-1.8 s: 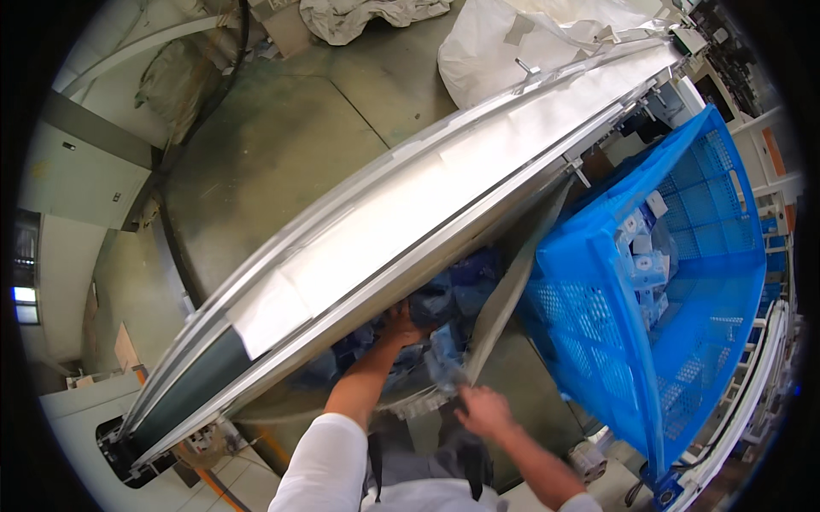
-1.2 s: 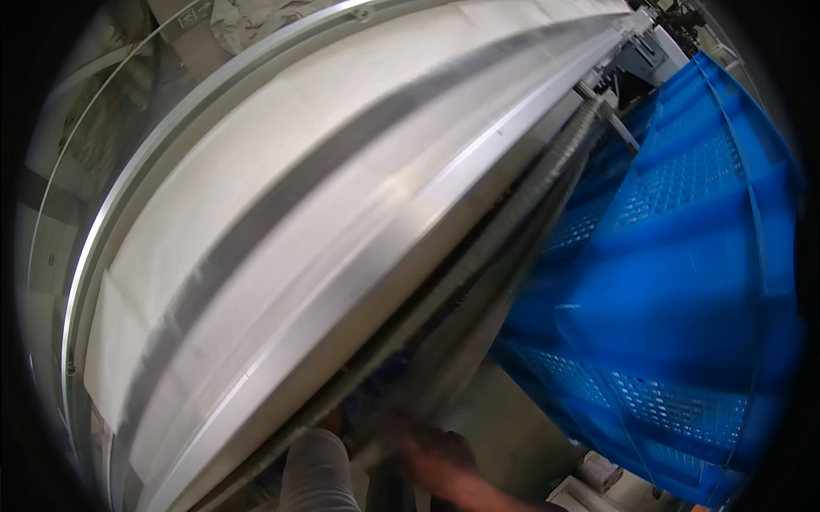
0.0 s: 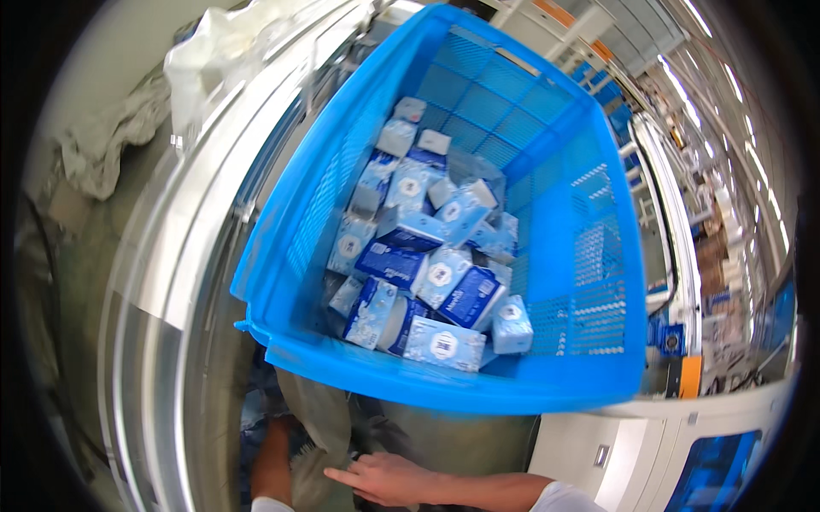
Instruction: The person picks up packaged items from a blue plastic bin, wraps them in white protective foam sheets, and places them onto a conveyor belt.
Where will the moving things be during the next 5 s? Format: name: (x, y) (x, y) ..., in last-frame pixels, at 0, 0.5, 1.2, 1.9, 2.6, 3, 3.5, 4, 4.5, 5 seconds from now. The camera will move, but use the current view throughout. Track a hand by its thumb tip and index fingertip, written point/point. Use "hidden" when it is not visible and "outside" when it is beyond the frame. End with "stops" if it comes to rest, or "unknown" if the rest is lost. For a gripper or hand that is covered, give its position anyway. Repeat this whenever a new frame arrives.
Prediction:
white tissue stack: hidden (488, 263) (518, 304) outside hidden outside outside outside outside outside
blue plastic tissue wrapper: hidden (485, 264) (482, 315) outside outside outside outside outside outside (266, 480)
gray-green woven sack: (307, 429) (267, 464) stops
left hand: (299, 409)/(297, 397) (267, 459)/(262, 445) (502, 357)/(406, 289) outside unknown
right hand: (359, 493)/(335, 471) (489, 279)/(492, 268) (521, 249)/(473, 225) outside unknown

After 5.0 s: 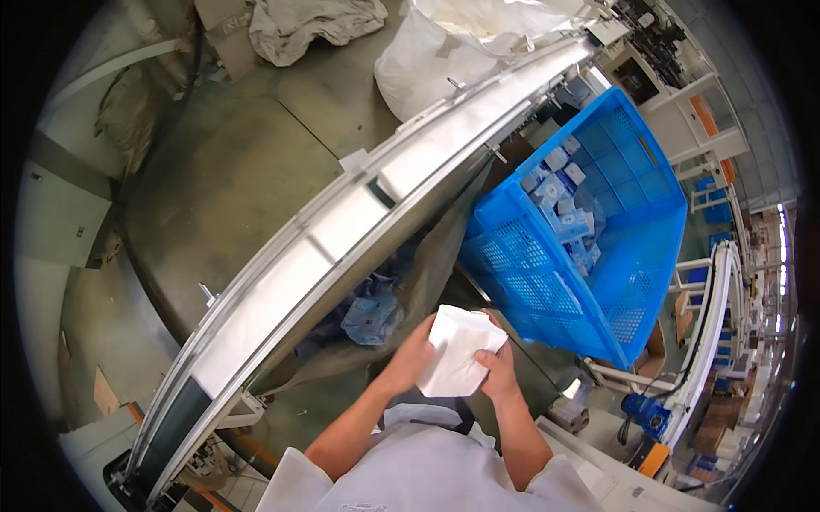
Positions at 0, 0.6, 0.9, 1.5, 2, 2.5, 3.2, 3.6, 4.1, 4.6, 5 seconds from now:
white tissue stack: (459, 351) (509, 383) (533, 393) (485, 404) (404, 378) (438, 392) (436, 233) (426, 196) (426, 139) hidden hidden
white tissue stack: (571, 306) (571, 306) (571, 306) (571, 306) (571, 306) (571, 306) (571, 306) (571, 306) (571, 306) (571, 306) (587, 288)
blue plastic tissue wrapper: (571, 306) (571, 306) (571, 306) (571, 306) (571, 306) (571, 306) (571, 306) (571, 306) (571, 306) (571, 306) (587, 288)
left hand: (435, 343)/(434, 314) (503, 404)/(486, 345) (538, 429)/(549, 360) (465, 416)/(428, 368) (366, 373)/(362, 343) (342, 339)/(342, 319) (372, 230)/(391, 215) (411, 208)/(372, 175) (415, 150)/(408, 153) (403, 167)/(393, 167) (442, 210)/(434, 208)
right hand: (482, 356)/(483, 314) (528, 388)/(531, 329) (521, 381)/(491, 376) (518, 413)/(523, 351) (444, 393)/(446, 328) (454, 371)/(472, 272) (472, 228)/(472, 170) (552, 119)/(522, 109) (523, 97)/(497, 104) (563, 279)/(568, 280) (581, 286)/(579, 291)

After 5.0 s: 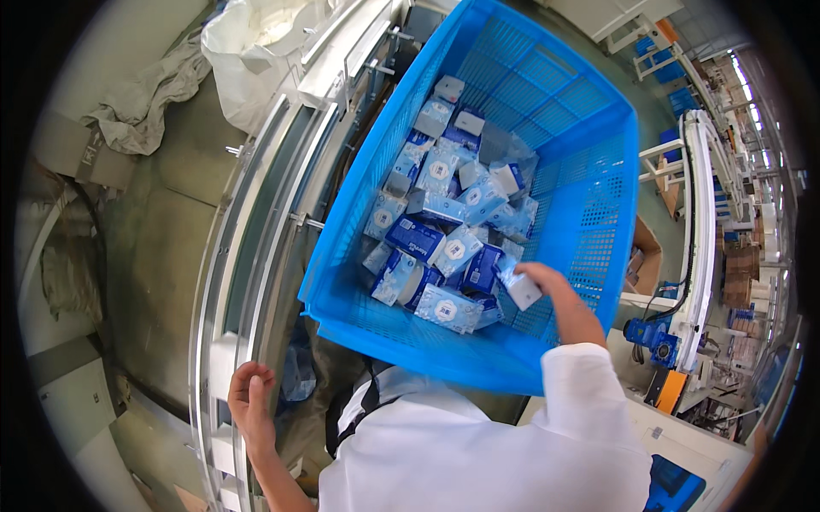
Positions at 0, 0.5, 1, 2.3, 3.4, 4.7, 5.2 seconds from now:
white tissue stack: (518, 282) (316, 474) outside (318, 472) (272, 482) (367, 456) outside
blue plastic tissue wrapper: (518, 282) (316, 476) outside (343, 493) (319, 471) (308, 365) (290, 394)
left hand: (256, 376)/(256, 363) (309, 465)/(295, 402) (308, 511)/(289, 463) (284, 474)/(287, 454) (247, 473)/(243, 446) (307, 367)/(302, 363) (350, 511)/(356, 458)
right hand: (513, 275)/(517, 274) (374, 472)/(336, 480) (349, 507)/(346, 498) (366, 484)/(364, 480) (368, 451)/(358, 437) (390, 472)/(409, 421) (395, 501)/(341, 463)

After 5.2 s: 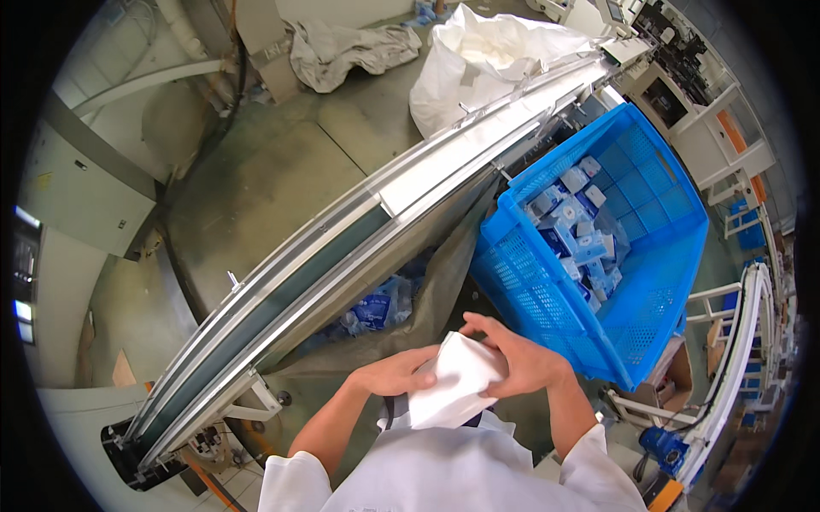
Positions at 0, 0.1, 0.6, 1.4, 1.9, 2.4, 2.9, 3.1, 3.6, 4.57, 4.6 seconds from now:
white tissue stack: (455, 381) (468, 378) (456, 334) (443, 368) (479, 216) (532, 191) (451, 228) (445, 270) (467, 345) (458, 408) (452, 411)
left hand: (436, 382)/(454, 348) (459, 391)/(462, 337) (437, 344)/(446, 318) (376, 256)/(408, 253) (456, 243)/(440, 195) (487, 182)/(476, 141) (397, 205)/(417, 201) (379, 245)/(404, 237) (389, 313)/(401, 305) (386, 391)/(396, 384) (378, 390)/(388, 383)
right hand: (486, 394)/(469, 317) (492, 383)/(478, 305) (497, 373)/(518, 314) (490, 368)/(503, 255) (534, 209)/(531, 163) (550, 133)/(523, 131) (480, 232)/(495, 181) (473, 277)/(496, 226) (496, 372)/(530, 290) (482, 429)/(511, 376) (477, 434)/(507, 380)

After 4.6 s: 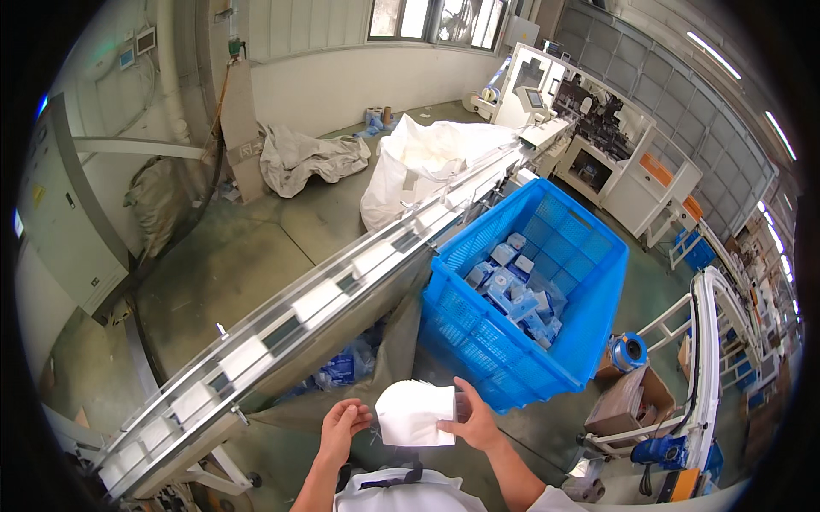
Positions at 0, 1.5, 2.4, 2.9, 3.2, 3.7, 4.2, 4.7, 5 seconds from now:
white tissue stack: (415, 413) (223, 364) hidden hidden hidden hidden hidden hidden hidden
white tissue stack: (541, 301) (541, 301) (541, 301) (541, 301) (537, 302) (542, 301) (538, 239) (403, 317) (371, 362)
blue plastic tissue wrapper: (541, 301) (541, 301) (541, 301) (541, 301) (539, 299) (545, 298) (536, 233) (411, 313) (375, 364)
left hand: (351, 406)/(359, 403) (205, 370)/(216, 371) (385, 409)/(385, 401) (405, 374)/(396, 372) (392, 385)/(381, 387) (378, 385)/(371, 384) (435, 305)/(431, 301) (378, 313)/(375, 291) (350, 354)/(348, 352)
right hand: (441, 429)/(455, 381) (304, 384)/(309, 362) (493, 335)/(486, 323) (531, 333)/(533, 338) (551, 311)/(546, 322) (538, 305)/(532, 308) (550, 250)/(536, 242) (420, 314)/(406, 305) (383, 374)/(384, 345)

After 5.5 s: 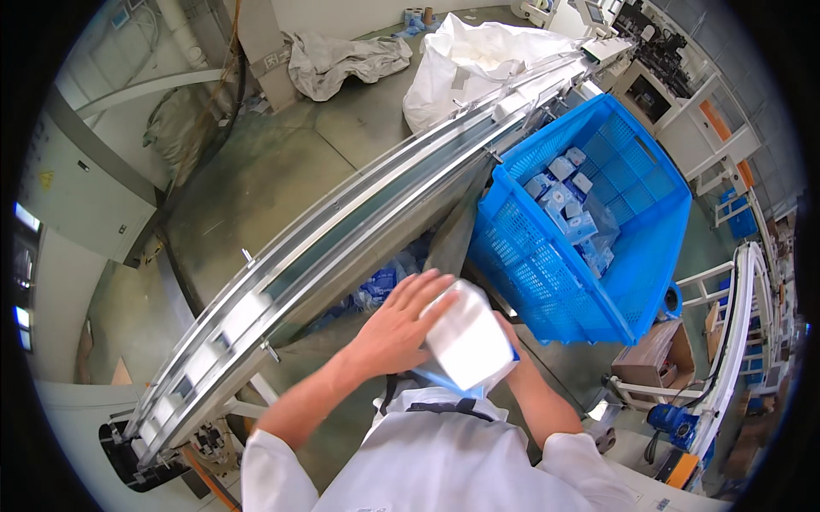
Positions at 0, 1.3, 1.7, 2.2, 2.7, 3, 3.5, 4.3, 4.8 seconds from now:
white tissue stack: (466, 335) (444, 361) (463, 366) (450, 359) (473, 302) (480, 331) (484, 313) (522, 363) (512, 353)
blue plastic tissue wrapper: (471, 365) (471, 334) (504, 322) (466, 309) (402, 275) (407, 273) (412, 259) stops
left hand: (433, 342)/(449, 292) (444, 367)/(423, 351) (457, 389)/(439, 362) (451, 385)/(421, 355) (401, 319)/(401, 303) (397, 284)/(387, 279) (404, 296)/(396, 293) (498, 367)/(492, 337) (472, 356)/(467, 327)
right hand: (487, 310)/(457, 311) (498, 330)/(498, 316) (477, 342)/(468, 340) (499, 354)/(487, 339) (494, 320)/(487, 304) (504, 357)/(513, 345) (497, 351)/(502, 331) (557, 361)/(541, 319) (521, 373)/(547, 323)

